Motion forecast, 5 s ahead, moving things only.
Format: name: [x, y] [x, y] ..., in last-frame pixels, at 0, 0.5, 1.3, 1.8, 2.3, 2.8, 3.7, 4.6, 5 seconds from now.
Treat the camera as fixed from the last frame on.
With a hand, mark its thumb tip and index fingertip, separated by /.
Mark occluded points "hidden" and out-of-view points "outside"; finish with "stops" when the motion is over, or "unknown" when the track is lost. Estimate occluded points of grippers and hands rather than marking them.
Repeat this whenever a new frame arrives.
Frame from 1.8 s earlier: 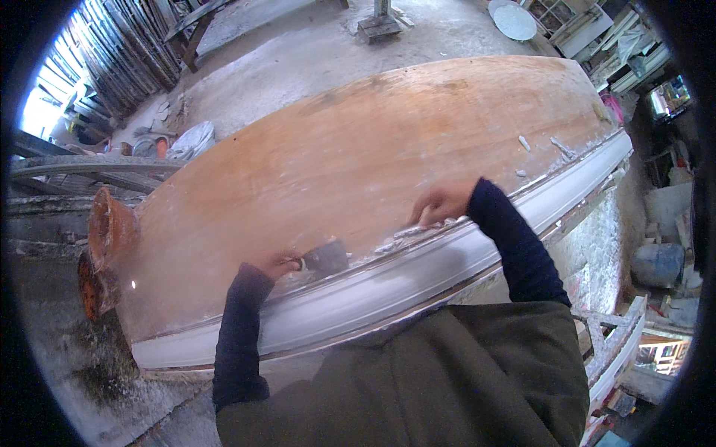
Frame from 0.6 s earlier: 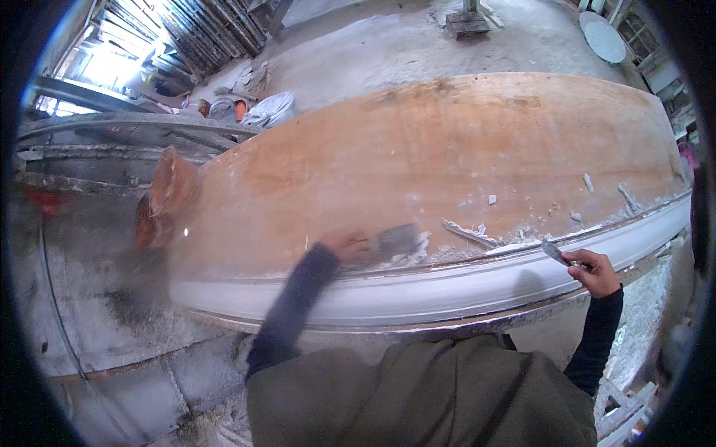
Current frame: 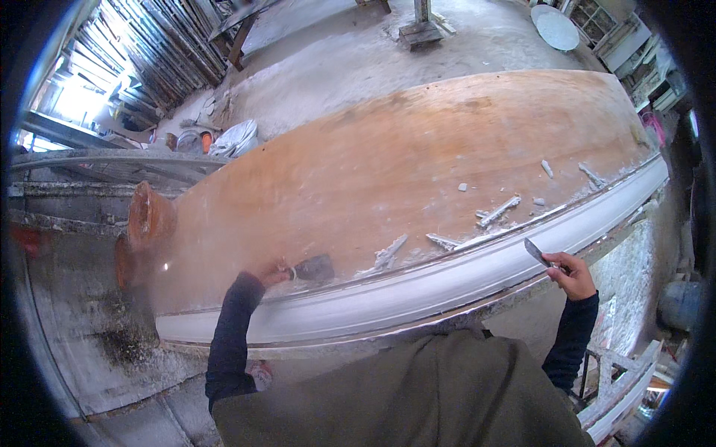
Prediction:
wide scraper with black and yellow handle: [305, 269] [486, 215] [438, 228] [434, 234] [458, 220] [476, 224] [474, 225] [469, 225] [453, 226]
narrow scraper with pale handle: [543, 257] [569, 293] [589, 224] [585, 197] [559, 201] [560, 201] [568, 201] [549, 212] [545, 215]
white plaster scraps: [481, 223] [507, 209] [523, 185] stops
left hand: [285, 276]/[285, 268] [479, 220]/[478, 209] [424, 227]/[421, 224] [416, 236]/[409, 237] [445, 220]/[438, 221] [462, 232]/[456, 226] [456, 235]/[456, 225] [448, 233]/[450, 224] [430, 236]/[433, 225]
right hand: [548, 273]/[547, 259] [571, 309]/[572, 296] [596, 236]/[592, 223] [596, 204]/[589, 197] [569, 198]/[559, 200] [576, 194]/[567, 197] [581, 200]/[571, 197] [559, 209]/[550, 207] [558, 211]/[550, 211]

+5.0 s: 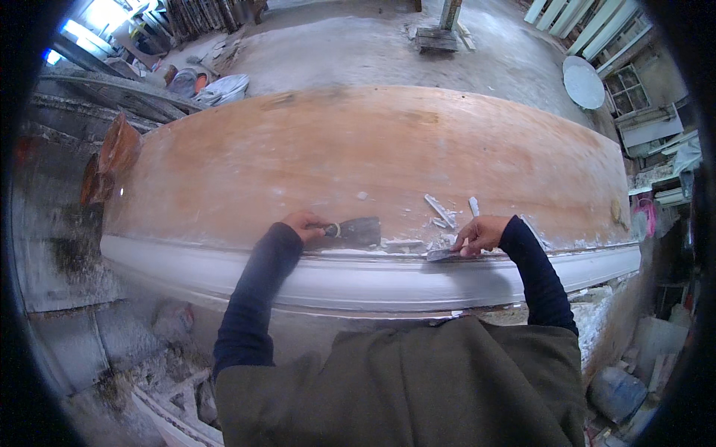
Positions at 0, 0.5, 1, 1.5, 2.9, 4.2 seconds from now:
wide scraper with black and yellow handle: [348, 230] [346, 227] [345, 231] [347, 231] [478, 225] [436, 195]
narrow scraper with pale handle: [447, 254] [408, 245] [420, 247] [395, 244] [486, 273] [512, 270]
white plaster scraps: [442, 215] [442, 215] [442, 215] [442, 215] [492, 221] [528, 234]
left hand: [320, 233]/[328, 223] [317, 230]/[325, 219] [317, 236]/[326, 224] [319, 235]/[327, 224] [457, 224]/[458, 216] [419, 192]/[416, 187]
right hand: [463, 255]/[457, 252] [422, 252]/[417, 247] [432, 247]/[424, 244] [406, 249]/[401, 243] [491, 291]/[490, 278] [516, 288]/[515, 275]

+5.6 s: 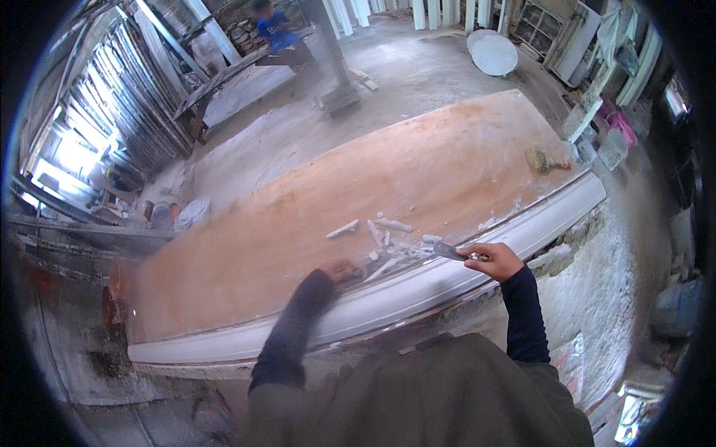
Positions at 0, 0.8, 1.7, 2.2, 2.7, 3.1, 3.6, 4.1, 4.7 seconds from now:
wide scraper with black and yellow handle: [360, 269] [312, 251] [345, 252] [455, 233] [377, 245] [359, 252] [354, 256] [381, 203] [288, 272]
narrow scraper with pale handle: [456, 254] [455, 226] [486, 247] [489, 220] [547, 155] [465, 137] [444, 124] [452, 127] [452, 127]
paintbrush with red-tipped handle: [544, 162] [544, 162] [544, 162] [544, 162] [538, 165] [453, 151] [432, 159] [430, 157] [338, 274]
white plaster scraps: [389, 248] [394, 237] [394, 237] [485, 218] [497, 204] stops
left hand: [352, 271]/[355, 268] [293, 259]/[295, 254] [322, 252]/[323, 252] [438, 235]/[441, 229] [364, 262]/[358, 257] [352, 272]/[343, 264] [350, 277]/[339, 266] [367, 221]/[362, 209] [292, 296]/[280, 291]
right hand: [467, 264]/[463, 252] [467, 239]/[461, 228] [497, 261]/[494, 249] [497, 229]/[494, 213] [552, 171]/[552, 159] [474, 153]/[474, 144] [449, 136]/[444, 123] [449, 159]/[447, 154] [352, 266]/[350, 267]

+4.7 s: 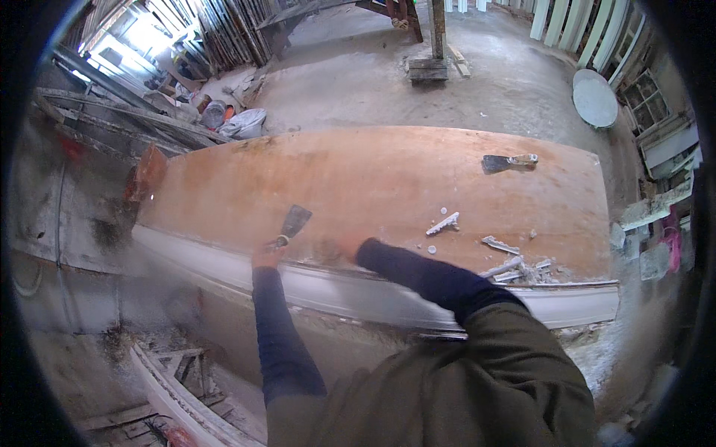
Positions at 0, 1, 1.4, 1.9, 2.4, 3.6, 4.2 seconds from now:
wide scraper with black and yellow handle: [290, 227] [353, 247] [347, 248] [370, 246] [415, 263] [524, 224] [506, 238]
paintbrush with red-tipped handle: [333, 247] [404, 221] [450, 218] [446, 258] [536, 264] [577, 263] [605, 267]
white plaster scraps: [510, 265] [510, 265] [510, 265] [510, 265] [571, 247] [612, 257] [621, 261]
left hand: [284, 249]/[276, 240] [327, 264]/[322, 249] [313, 253]/[313, 250] [330, 240]/[332, 237] [382, 252]/[383, 246] [521, 206]/[519, 202] [498, 223]/[496, 218]
right hand: [347, 247]/[346, 246] [419, 223]/[419, 215] [461, 215]/[467, 216] [458, 260]/[461, 254] [545, 271]/[549, 268] [585, 269]/[587, 266] [612, 269]/[614, 268]

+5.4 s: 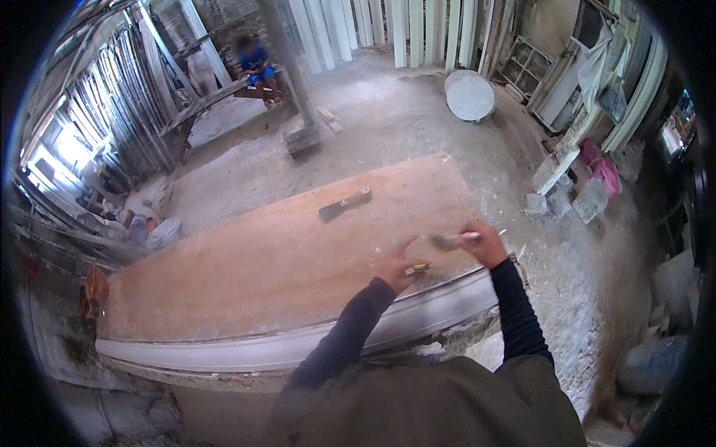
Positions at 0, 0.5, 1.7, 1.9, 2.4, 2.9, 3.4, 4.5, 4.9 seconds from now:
wide scraper with black and yellow handle: [418, 268] [355, 255] [420, 172] stops
narrow scraper with pale handle: [345, 205] [345, 205] [342, 207] [347, 216] [450, 159] [378, 241] [383, 268] [416, 278] [493, 271]
paintbrush with red-tipped handle: [451, 240] [333, 255] [304, 296] [301, 300] [316, 300] [313, 287] [287, 295] [283, 299] [386, 264]
left hand: [417, 274]/[419, 258] [355, 257]/[347, 247] [286, 297]/[271, 299] [284, 297]/[277, 297] [297, 297]/[289, 296] [298, 283]/[290, 279] [274, 293]/[270, 289] [266, 290]/[267, 288] [383, 258]/[384, 260]
right hand: [468, 237]/[473, 232] [362, 266]/[350, 248] [355, 208]/[350, 198] [362, 221]/[360, 213] [459, 166]/[464, 164] [398, 242]/[400, 236] [403, 269]/[404, 261] [434, 275]/[433, 267] [508, 290]/[513, 279]

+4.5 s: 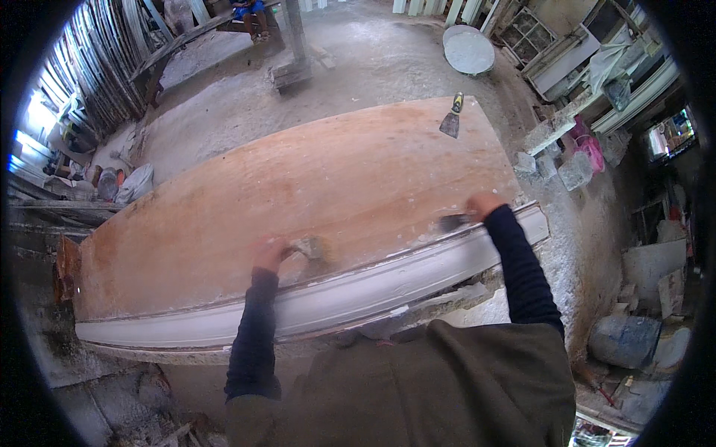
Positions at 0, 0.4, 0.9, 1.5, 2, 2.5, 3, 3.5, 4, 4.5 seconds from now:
narrow scraper with pale handle: [459, 221] [532, 219] [548, 240] [571, 231] [566, 219] [505, 195] [479, 210] [314, 265] [315, 260] [320, 253]
paintbrush with red-tipped handle: [304, 247] [415, 206] [407, 192] [493, 183] [512, 188] [483, 209] [492, 202] [387, 235] [521, 189] [407, 191]
left hand: [283, 238]/[283, 236] [412, 199]/[412, 201] [405, 185]/[400, 180] [497, 174]/[491, 170] [513, 185]/[511, 175] [495, 190]/[487, 190] [471, 220]/[469, 205] [296, 275]/[284, 274] [296, 266]/[286, 264] [309, 252]/[301, 250]
right hand: [470, 219]/[468, 211] [540, 238]/[543, 229] [549, 257]/[550, 247] [569, 248]/[570, 241] [563, 237]/[566, 224] [494, 203]/[499, 179] [489, 210]/[488, 195] [391, 230]/[400, 231] [518, 189]/[522, 191] [417, 190]/[416, 190]

